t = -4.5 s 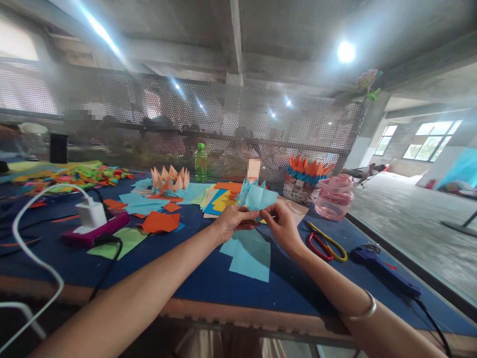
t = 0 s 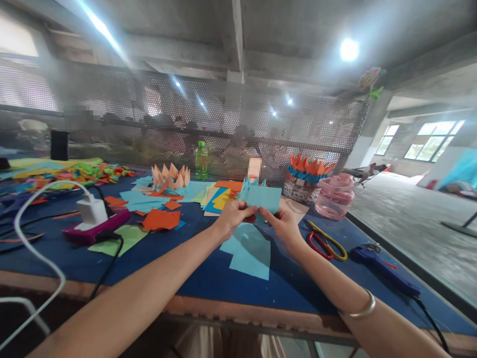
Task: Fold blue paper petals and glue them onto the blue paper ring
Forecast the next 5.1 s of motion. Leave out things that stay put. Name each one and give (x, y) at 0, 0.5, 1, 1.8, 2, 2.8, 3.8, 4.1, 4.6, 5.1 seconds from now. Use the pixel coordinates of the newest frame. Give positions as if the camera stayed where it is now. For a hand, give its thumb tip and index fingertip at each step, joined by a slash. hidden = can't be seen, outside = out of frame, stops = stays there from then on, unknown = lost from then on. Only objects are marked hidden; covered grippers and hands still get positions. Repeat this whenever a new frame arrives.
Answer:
left hand: (262, 207)/(255, 213) (268, 213)/(258, 218) (263, 209)/(253, 214) (265, 210)/(258, 217) (265, 209)/(259, 218) (267, 212)/(261, 219) (267, 217)/(255, 220) (268, 215)/(257, 219) (264, 214)/(256, 219) (266, 220)/(256, 223)
right hand: (260, 209)/(266, 219) (262, 207)/(267, 216) (266, 206)/(263, 202) (260, 210)/(265, 214) (261, 210)/(267, 214) (263, 209)/(267, 214) (261, 212)/(270, 208) (267, 209)/(274, 204) (262, 208)/(267, 203) (260, 209)/(264, 217)

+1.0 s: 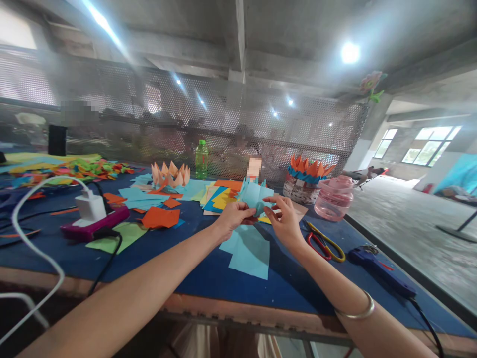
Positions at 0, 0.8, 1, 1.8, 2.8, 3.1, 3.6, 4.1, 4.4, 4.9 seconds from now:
light blue folded paper petal: (258, 198) (262, 198) (262, 198) (265, 197) (262, 198) (263, 198) (262, 197) (266, 201) stops
left hand: (264, 209)/(253, 214) (265, 209)/(257, 217) (265, 209)/(259, 218) (268, 212)/(261, 219) (267, 217)/(255, 220) (268, 215)/(257, 219) (264, 214)/(256, 219) (266, 220)/(256, 223) (265, 221)/(257, 224) (259, 207)/(250, 211)
right hand: (266, 206)/(263, 202) (260, 209)/(265, 214) (261, 209)/(266, 214) (263, 209)/(267, 214) (261, 212)/(270, 208) (267, 209)/(274, 204) (262, 207)/(267, 203) (260, 209)/(263, 217) (259, 210)/(264, 218) (256, 213)/(263, 223)

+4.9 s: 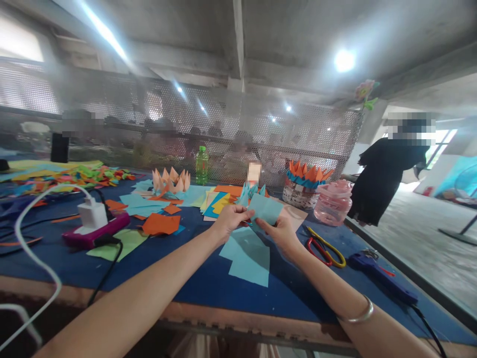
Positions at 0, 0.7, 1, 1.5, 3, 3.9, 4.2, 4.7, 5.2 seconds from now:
light blue folded paper petal: (265, 209) (261, 211) (260, 211) (258, 208) (256, 242) (256, 239) (250, 231) (254, 227) (252, 225)
left hand: (259, 212)/(250, 217) (262, 221)/(254, 220) (262, 216)/(250, 223) (258, 213)/(248, 223) (252, 236)/(258, 219) (251, 230)/(247, 227) (248, 224)/(243, 221) (250, 220)/(249, 222) (253, 220)/(258, 224)
right hand: (256, 219)/(263, 228) (254, 220)/(254, 222) (255, 221)/(256, 227) (257, 218)/(262, 225) (261, 214)/(262, 226) (258, 227)/(254, 220) (273, 237)/(254, 224) (266, 239)/(260, 241) (262, 236)/(260, 233)

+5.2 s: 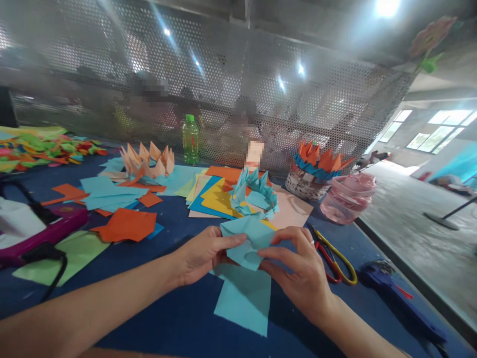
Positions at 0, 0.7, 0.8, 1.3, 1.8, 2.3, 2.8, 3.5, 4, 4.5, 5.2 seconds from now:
light blue folded paper petal: (248, 241) (248, 240) (249, 240) (245, 236) (244, 236) (245, 234) (245, 233) (248, 239) (249, 239) (253, 239) (258, 232)
left hand: (251, 236)/(256, 237) (255, 247)/(257, 250) (256, 253)/(259, 249) (252, 248)/(254, 235) (253, 250)/(255, 238) (252, 248)/(254, 237) (253, 246)/(254, 239) (255, 247)/(254, 254) (254, 252)/(247, 260) (257, 256)/(250, 266) (257, 248)/(246, 255)
right hand: (261, 257)/(259, 254) (257, 252)/(263, 256) (258, 252)/(264, 257) (260, 251)/(265, 233) (262, 249)/(265, 236) (261, 248)/(270, 227) (258, 249)/(260, 254) (260, 246)/(268, 257) (256, 249)/(258, 263) (258, 249)/(257, 264) (258, 246)/(258, 260)

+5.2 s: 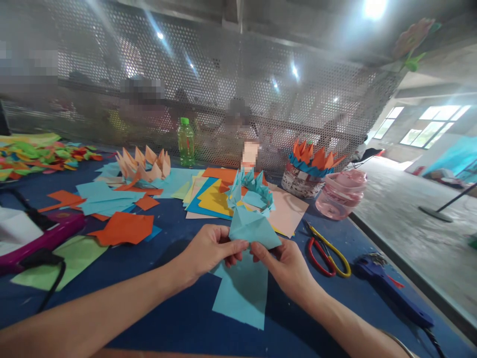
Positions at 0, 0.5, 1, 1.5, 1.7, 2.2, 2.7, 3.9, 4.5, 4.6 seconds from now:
left hand: (252, 245)/(242, 253) (252, 242)/(238, 248) (248, 236)/(234, 244) (251, 241)/(246, 246) (252, 244)/(246, 248) (247, 233)/(241, 237) (246, 225)/(242, 228) (254, 244)/(253, 238) (257, 246)/(256, 244) (257, 247)/(256, 244)
right hand: (253, 243)/(254, 257) (254, 243)/(256, 257) (254, 244)/(255, 257) (253, 244)/(255, 257) (252, 246)/(251, 258) (257, 243)/(255, 242) (262, 246)/(258, 243) (256, 239)/(262, 246) stops

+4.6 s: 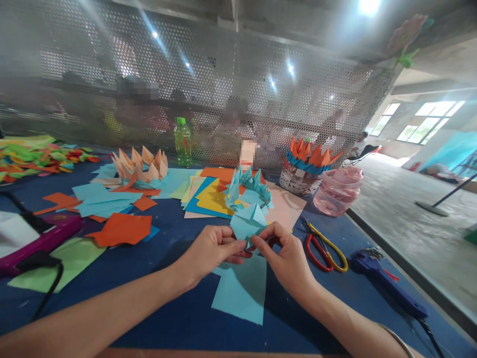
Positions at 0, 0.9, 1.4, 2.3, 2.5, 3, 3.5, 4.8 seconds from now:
left hand: (255, 244)/(254, 242) (255, 246)/(255, 244) (256, 250)/(258, 245) (255, 248)/(254, 246) (256, 247)/(254, 246) (256, 250)/(254, 247) (254, 249)/(250, 246) (251, 252)/(240, 264)
right hand: (255, 237)/(260, 245) (254, 237)/(259, 245) (255, 237)/(260, 246) (254, 239)/(265, 233) (253, 240)/(268, 222) (256, 241)/(270, 210) (257, 237)/(266, 213) (251, 248)/(258, 226)

